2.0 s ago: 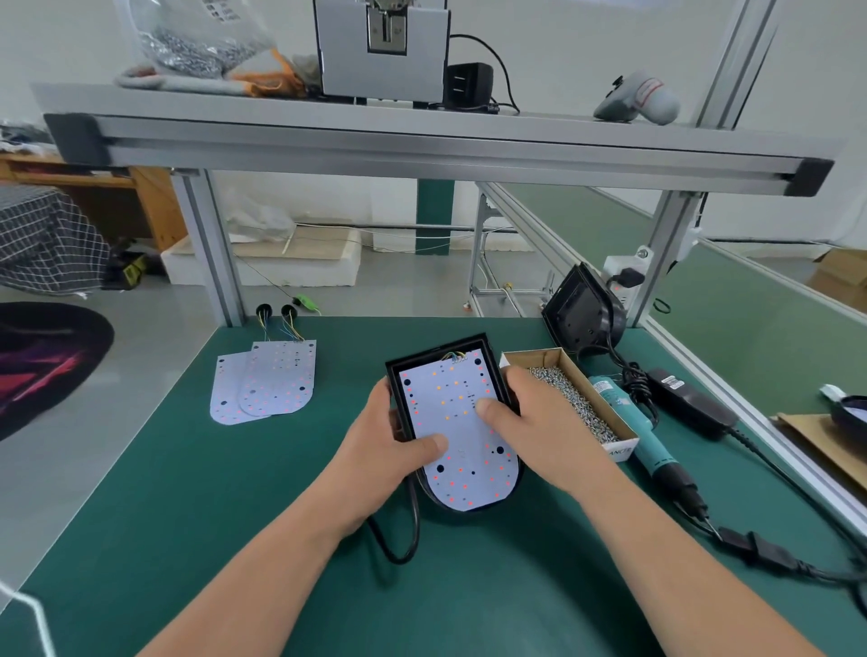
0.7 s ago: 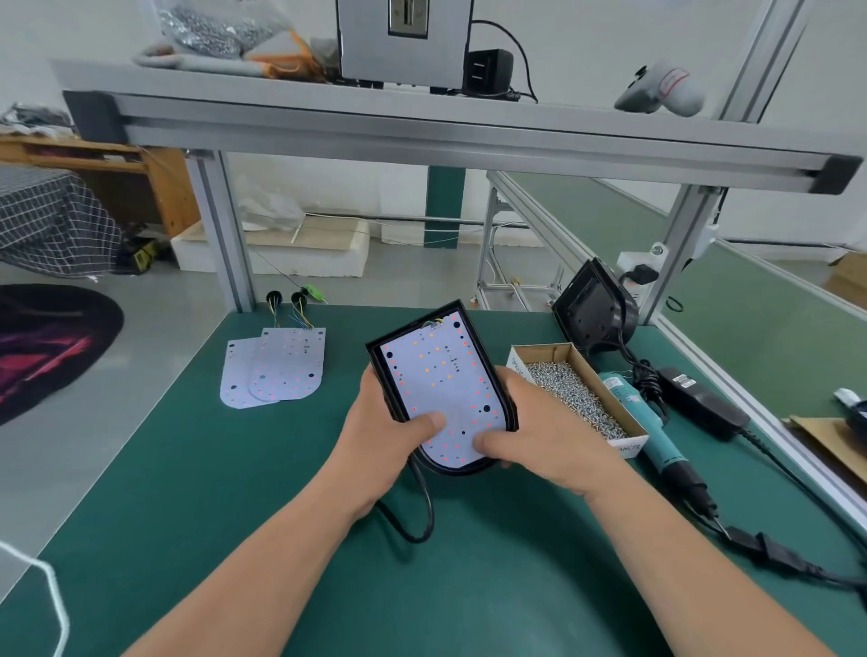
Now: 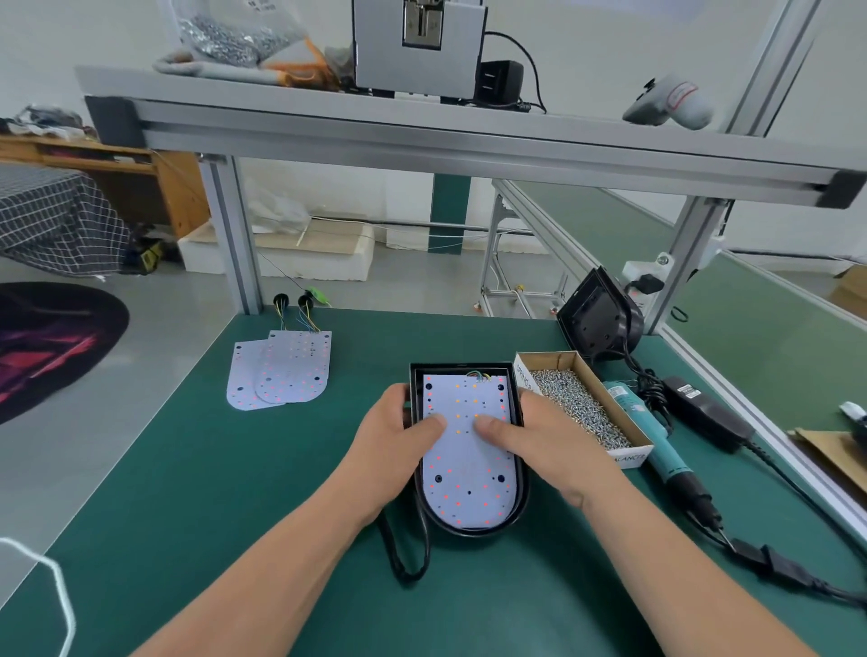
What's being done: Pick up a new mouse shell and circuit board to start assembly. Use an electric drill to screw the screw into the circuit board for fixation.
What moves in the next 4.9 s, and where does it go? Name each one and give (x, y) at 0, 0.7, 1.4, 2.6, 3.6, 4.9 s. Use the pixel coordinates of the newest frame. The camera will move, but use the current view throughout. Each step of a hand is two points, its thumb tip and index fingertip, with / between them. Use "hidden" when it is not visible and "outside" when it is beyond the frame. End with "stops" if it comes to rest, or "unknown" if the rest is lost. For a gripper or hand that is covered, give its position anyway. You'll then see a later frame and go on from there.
black shell with white circuit board: (467, 448) (472, 463) (489, 461) (504, 469) (515, 474) (515, 474)
teal electric screwdriver: (660, 448) (660, 448) (660, 448) (672, 441) (711, 390) (692, 375)
left hand: (440, 420)/(435, 403) (427, 414)/(436, 401) (410, 385)/(422, 391) (467, 427)/(472, 404) (585, 429)/(580, 437) (530, 420)/(532, 422)
right hand: (479, 421)/(472, 407) (487, 410)/(486, 383) (499, 420)/(520, 400) (648, 468)/(658, 441) (670, 386)/(652, 374) (629, 371)/(633, 363)

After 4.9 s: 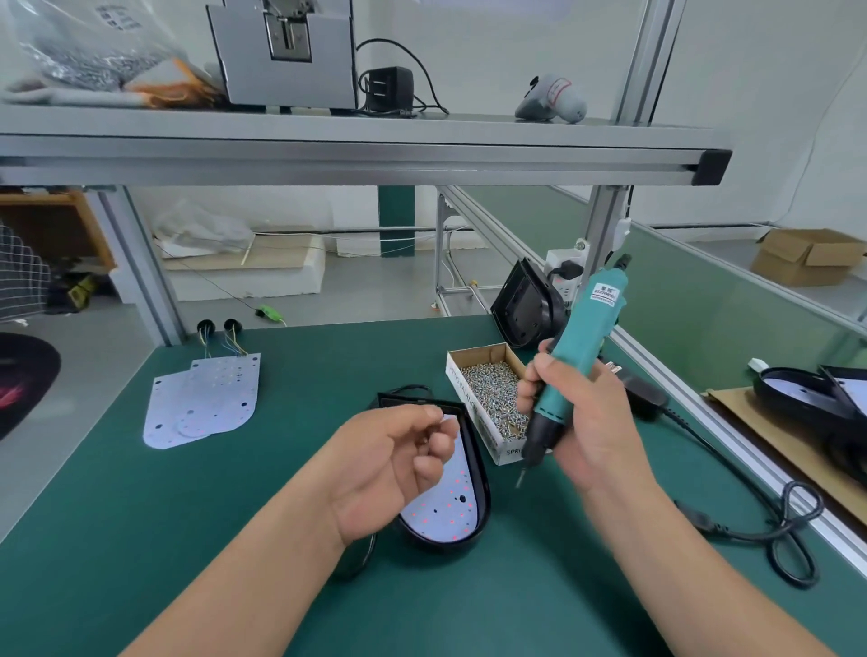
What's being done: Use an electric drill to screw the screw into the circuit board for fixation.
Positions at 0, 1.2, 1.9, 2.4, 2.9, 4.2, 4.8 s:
black shell with white circuit board: (443, 481) (443, 481) (443, 481) (443, 481) (443, 481) (428, 472) (422, 475)
teal electric screwdriver: (576, 359) (572, 360) (572, 362) (562, 374) (564, 379) (502, 387) (462, 392)
small silver screw: hidden (443, 450) (445, 455) (442, 455) (448, 452) (428, 511) (418, 518)
left hand: (443, 420)/(444, 422) (447, 470)/(448, 453) (448, 474)/(449, 457) (441, 464)/(441, 445) (439, 460)/(446, 451) (392, 470)/(367, 472) (393, 469)/(364, 469)
right hand: (533, 360)/(539, 351) (544, 328)/(545, 327) (544, 333)/(545, 331) (537, 334)/(536, 342) (545, 339)/(544, 347) (460, 385)/(464, 379) (423, 419)/(414, 396)

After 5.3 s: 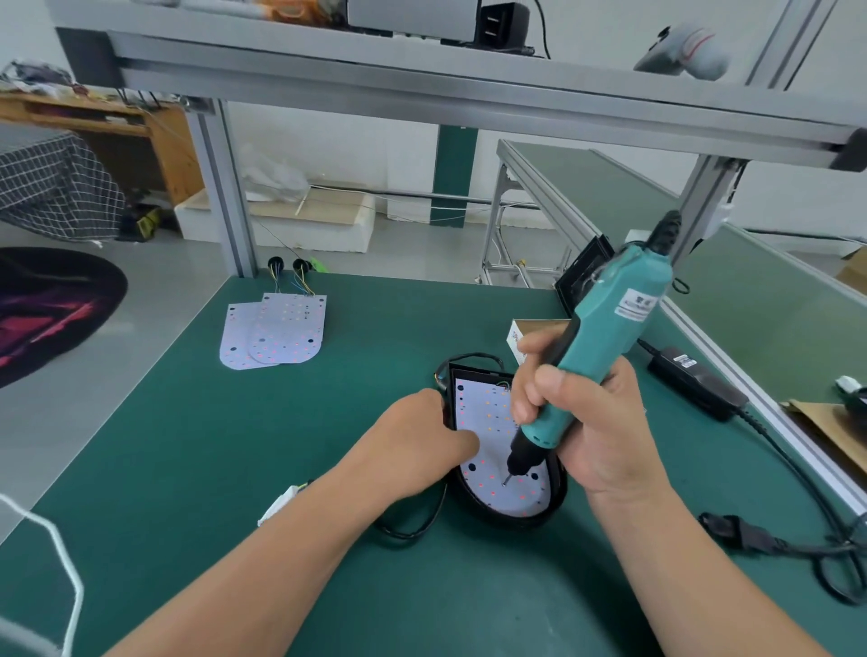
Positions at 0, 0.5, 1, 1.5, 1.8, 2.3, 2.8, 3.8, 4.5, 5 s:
teal electric screwdriver: (595, 350) (605, 362) (589, 369) (616, 361) (645, 352) (654, 349) (660, 345) (650, 351) (602, 323) (588, 316)
small silver screw: hidden hidden hidden hidden hidden (508, 423) (511, 416) (506, 408) (474, 397) (464, 398)
left hand: (465, 436)/(438, 434) (410, 389)/(425, 378) (422, 340)/(436, 372) (464, 383)/(492, 385) (482, 410)/(505, 395) (500, 426)/(498, 411) (503, 432)/(501, 417) (482, 386)/(489, 402) (461, 432)/(435, 429) (461, 432)/(440, 430)
right hand: (534, 377)/(521, 356) (583, 329)/(568, 335) (569, 334)/(559, 340) (598, 323)/(587, 329) (633, 312)/(624, 317) (645, 306)/(632, 314) (645, 305)/(633, 311) (658, 309)/(626, 316) (566, 300)/(573, 303) (549, 300)/(557, 297)

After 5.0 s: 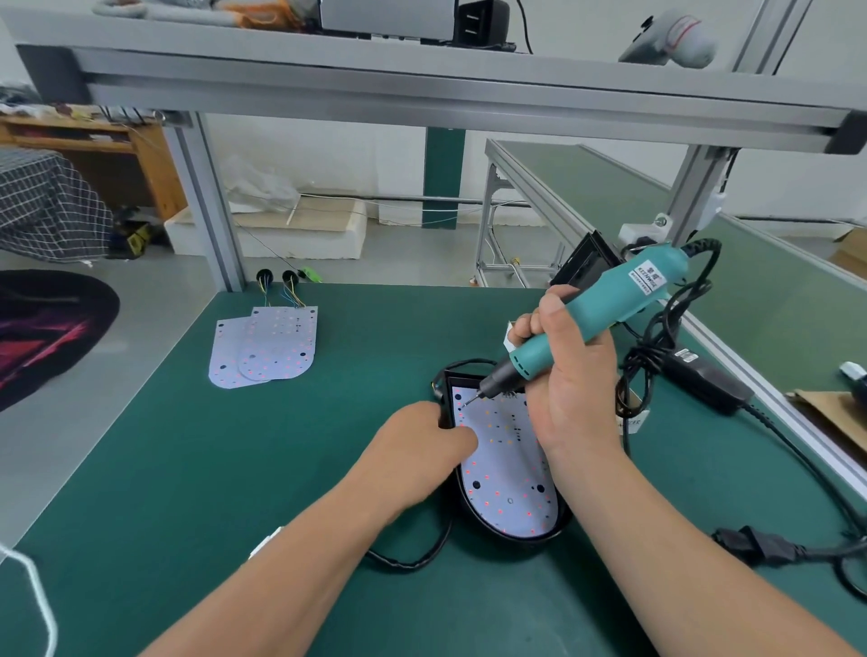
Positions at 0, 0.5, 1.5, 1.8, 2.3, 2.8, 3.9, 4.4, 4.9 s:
teal electric screwdriver: (585, 317) (562, 306) (637, 328) (645, 328) (662, 320) (658, 321) (640, 335) (665, 331) (651, 328)
small silver screw: hidden hidden hidden hidden (480, 391) (484, 397) (489, 399) (532, 406) (535, 411)
left hand: (461, 443)/(439, 442) (460, 441)/(438, 444) (409, 407)/(427, 389) (427, 360)/(436, 368) (473, 398)/(479, 388) (480, 405)/(487, 396) (459, 390)/(469, 386) (479, 435)/(460, 432) (462, 444)/(446, 439)
right hand: (544, 302)/(552, 299) (509, 306)/(514, 299) (607, 299)/(593, 298) (615, 299)/(602, 298) (640, 285)/(625, 284) (631, 287)/(616, 287) (628, 296)/(608, 305) (622, 305)/(628, 312) (603, 309)/(611, 312)

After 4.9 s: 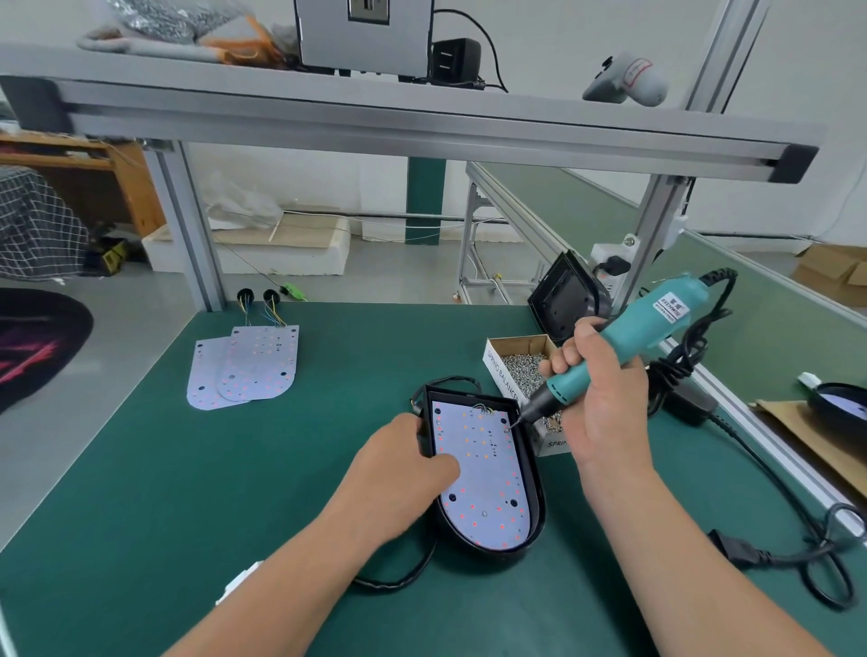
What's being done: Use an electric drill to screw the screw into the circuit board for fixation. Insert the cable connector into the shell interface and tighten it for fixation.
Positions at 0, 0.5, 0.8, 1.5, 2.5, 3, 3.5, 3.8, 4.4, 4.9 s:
black shell with white circuit board: (482, 471) (483, 470) (483, 471) (490, 473) (487, 473) (440, 437) (350, 439) (371, 469) (419, 491) (428, 516)
teal electric screwdriver: (615, 345) (600, 336) (652, 329) (625, 393) (627, 408) (630, 415) stops
black cable with connector: (401, 584) (401, 584) (401, 584) (401, 584) (401, 584) (401, 584) (496, 360) (492, 354) (549, 359) (535, 365)
left hand: (441, 461)/(426, 456) (446, 460)/(435, 445) (452, 453)/(437, 446) (462, 384)/(462, 390) (460, 390)/(440, 358) (404, 422)/(420, 420) (410, 407)/(412, 392) (407, 372)/(440, 390) (402, 390)/(434, 415) (400, 426)/(415, 405)
right hand: (573, 327)/(580, 330) (545, 337)/(548, 331) (605, 310)/(598, 313) (611, 397)/(618, 383) (617, 391)/(608, 391) (503, 403)/(487, 393) (465, 449)/(472, 441) (492, 425)/(488, 433) (477, 392)/(455, 355) (448, 402)/(452, 396)

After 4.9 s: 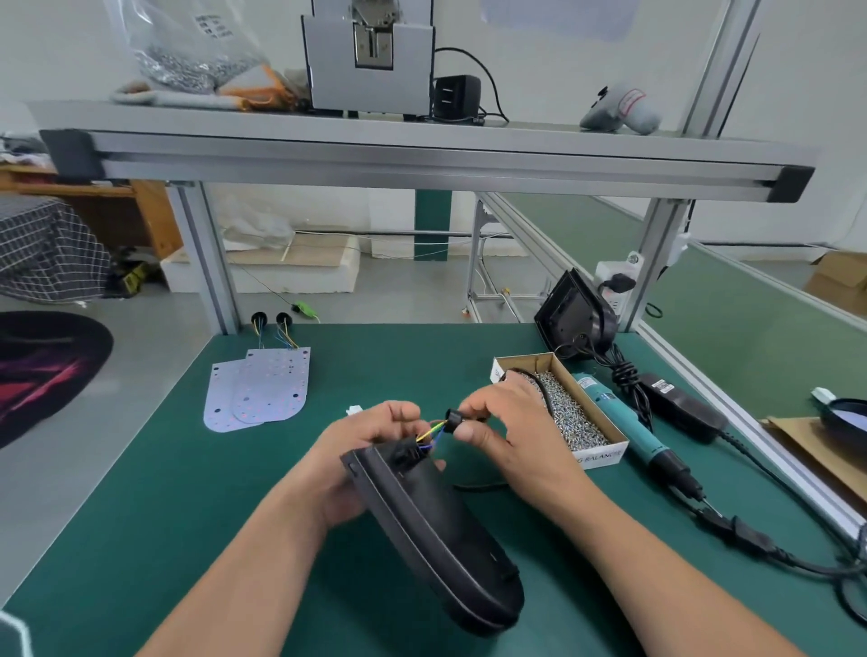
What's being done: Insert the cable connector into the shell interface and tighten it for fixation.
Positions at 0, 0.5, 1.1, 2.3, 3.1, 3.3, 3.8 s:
black shell with white circuit board: (436, 538) (423, 572) (446, 563) (438, 547) (433, 505) (431, 484) (423, 475)
black cable with connector: (539, 386) (538, 393) (562, 400) (573, 411) (585, 419) (589, 425) (588, 431)
left hand: (408, 447)/(422, 427) (418, 442)/(421, 438) (458, 428)/(451, 437) (436, 453)/(440, 448) (409, 398)/(429, 429) (407, 388)/(431, 395) (405, 380)/(422, 365)
right hand: (454, 424)/(459, 418) (461, 435)/(443, 438) (465, 410)/(464, 418) (477, 404)/(476, 415) (462, 435)/(451, 407) (468, 417)/(456, 394) (465, 419)/(459, 403)

